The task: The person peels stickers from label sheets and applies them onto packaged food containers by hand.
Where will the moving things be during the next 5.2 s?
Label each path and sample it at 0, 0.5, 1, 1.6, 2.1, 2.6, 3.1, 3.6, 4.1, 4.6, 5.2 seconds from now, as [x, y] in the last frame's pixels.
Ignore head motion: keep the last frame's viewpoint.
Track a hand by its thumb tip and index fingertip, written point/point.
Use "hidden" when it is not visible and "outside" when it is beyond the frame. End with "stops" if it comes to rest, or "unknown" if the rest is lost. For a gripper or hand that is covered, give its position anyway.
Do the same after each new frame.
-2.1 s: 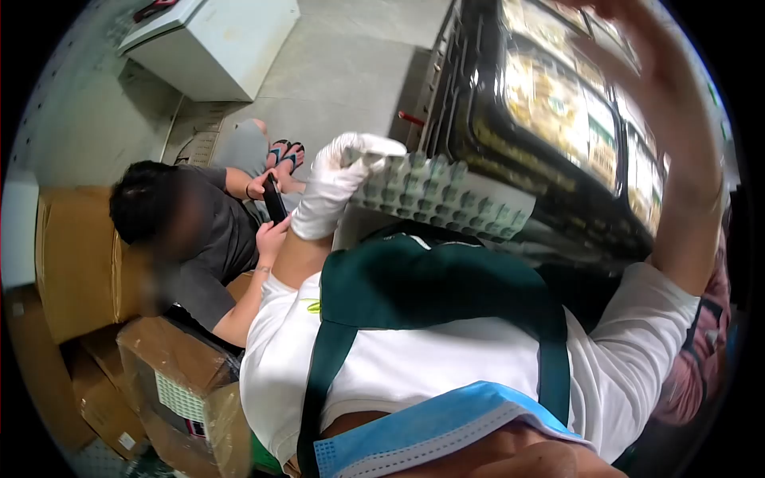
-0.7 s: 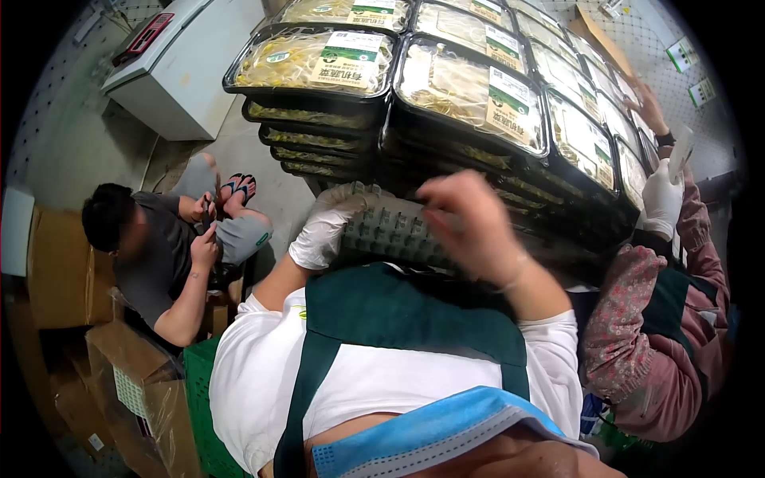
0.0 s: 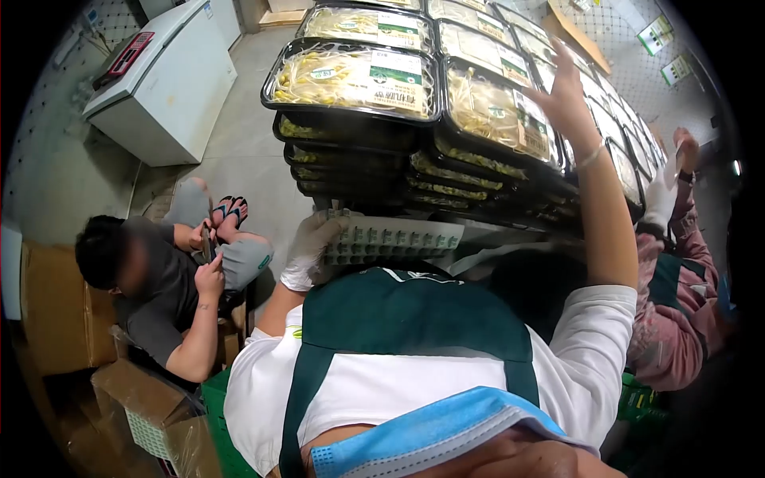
sheet of round green stickers: [388, 240] [379, 225] [371, 209] [369, 196] [366, 198] [362, 201] [365, 204] [402, 199] [439, 224] [530, 254] [534, 243]
left hand: [350, 220]/[359, 217] [331, 214]/[342, 208] [328, 204]/[338, 199] [323, 191]/[330, 185] [319, 197]/[327, 190] [318, 197]/[323, 194] [319, 204]/[324, 201] [364, 188]/[362, 185] [431, 221]/[435, 211] [504, 237]/[496, 241] [507, 227]/[512, 219]
right hand: [526, 82]/[551, 43] [479, 54]/[504, 20] [450, 13]/[463, 2] [460, 10]/[470, 2] [475, 21]/[490, 9] outside outside outside [452, 198]/[461, 194] [608, 146]/[612, 142] [584, 95]/[585, 102]

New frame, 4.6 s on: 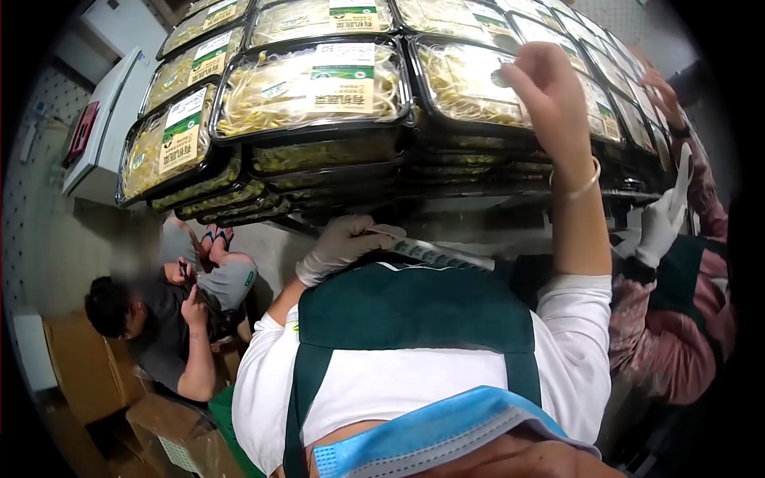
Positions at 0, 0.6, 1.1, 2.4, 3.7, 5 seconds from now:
sheet of round green stickers: [433, 253] [441, 236] [397, 224] [389, 229] [368, 217] [301, 220]
left hand: [388, 240]/[377, 248] [393, 225]/[401, 213] [321, 222]/[333, 208] [331, 240]/[323, 226] [299, 210]/[295, 203] [276, 236]/[275, 227]
right hand: [507, 67]/[517, 59] [466, 9]/[481, 20] [500, 2]/[496, 1] [462, 191]/[460, 192] [439, 147]/[429, 148] outside

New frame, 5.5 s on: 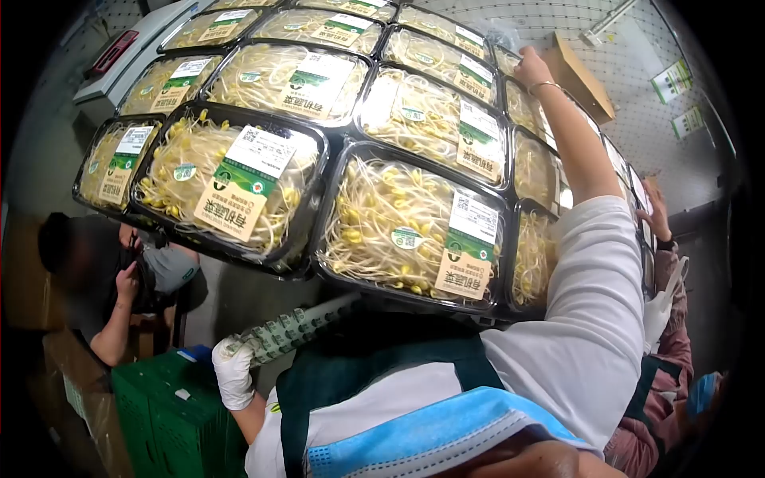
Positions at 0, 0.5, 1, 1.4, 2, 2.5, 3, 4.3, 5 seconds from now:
sheet of round green stickers: [293, 329] [316, 333] [322, 351] [354, 358] [352, 374] [398, 345] [384, 343] [471, 363] [511, 372]
left hand: [248, 342]/[246, 341] [267, 343]/[260, 344] [280, 355]/[274, 353] [297, 344]/[301, 325] [339, 351]/[339, 339] [338, 315]/[339, 315] [324, 315]/[326, 315] [436, 343]/[438, 339] [496, 358]/[497, 349]
right hand: [516, 63]/[520, 50] [544, 115]/[547, 89] [533, 117]/[555, 108] [559, 114]/[561, 92] [389, 351]/[372, 347] [564, 231]/[586, 188] [551, 175]/[584, 139] [614, 271]/[631, 257] [609, 296]/[609, 279]

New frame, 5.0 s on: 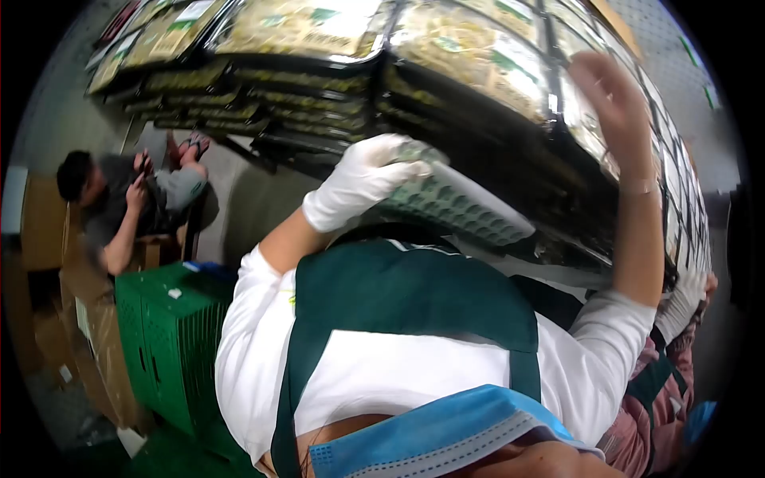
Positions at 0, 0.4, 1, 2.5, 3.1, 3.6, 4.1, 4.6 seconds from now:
sheet of round green stickers: [454, 201] [414, 207] [407, 178] [381, 157] [356, 177] [467, 231] [551, 272] [552, 259]
left hand: [424, 171]/[426, 160] [401, 186]/[410, 177] [354, 172]/[356, 172] [325, 156]/[334, 130] [289, 166]/[283, 161] [424, 212]/[422, 200] [522, 257]/[520, 245] [524, 234]/[522, 224]
right hand: [572, 74]/[570, 61] [409, 168]/[415, 162] [572, 19]/[579, 14] outside [434, 169]/[451, 137] [529, 226]/[532, 206] [592, 257]/[589, 262] [588, 254]/[585, 244]

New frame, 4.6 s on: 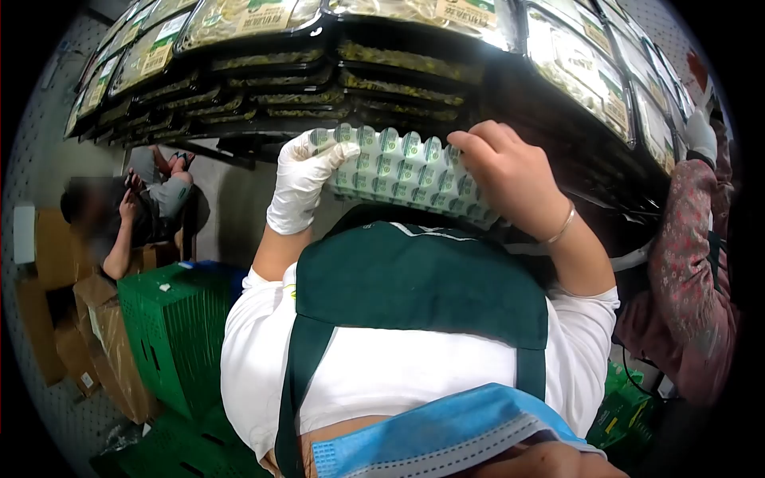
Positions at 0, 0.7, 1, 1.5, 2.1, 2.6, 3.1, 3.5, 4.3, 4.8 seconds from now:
sheet of round green stickers: [406, 172] [404, 181] [408, 175] [374, 160] [354, 143] [362, 138] [383, 163] [355, 209] [467, 256] [506, 212]
left hand: [351, 148]/[350, 138] [348, 147]/[350, 141] [354, 147]/[354, 139] [322, 144]/[325, 136] [305, 136]/[308, 129] [305, 142]/[308, 138] [327, 182]/[328, 172] [302, 206]/[296, 198] [398, 233]/[398, 223] [457, 180]/[457, 176]
right hand: [477, 157]/[460, 141] [619, 66]/[641, 35] [579, 62]/[612, 21] outside outside outside outside [417, 185]/[369, 162] [589, 227]/[587, 218] [662, 139]/[683, 114]

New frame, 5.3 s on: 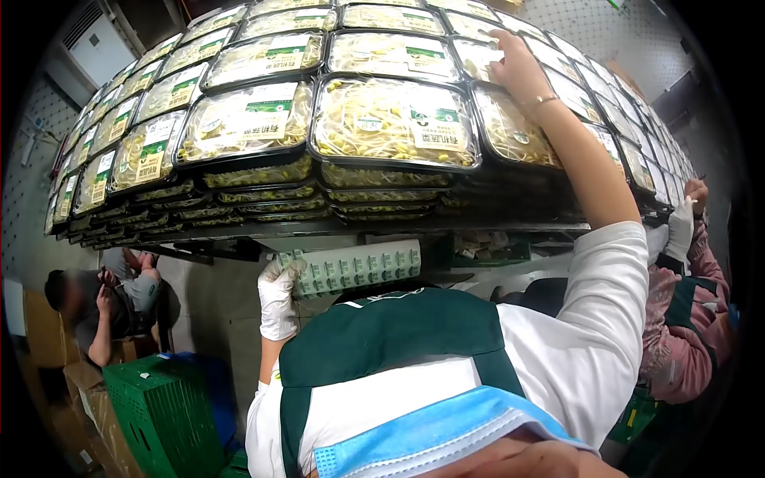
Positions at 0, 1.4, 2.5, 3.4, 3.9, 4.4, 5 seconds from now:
sheet of round green stickers: [353, 268] [348, 256] [339, 275] [463, 374] [557, 288] [530, 267] [503, 258]
left hand: [296, 263]/[297, 259] [293, 259]/[292, 259] [293, 302]/[293, 302] [418, 359]/[420, 350] [534, 285]/[536, 273] [497, 268]/[494, 261] [452, 266]/[448, 254]
right hand: [492, 59]/[495, 34] [486, 23]/[492, 19] outside [437, 363]/[435, 359] [627, 160]/[628, 150] [596, 95]/[597, 98] [632, 146]/[625, 142]

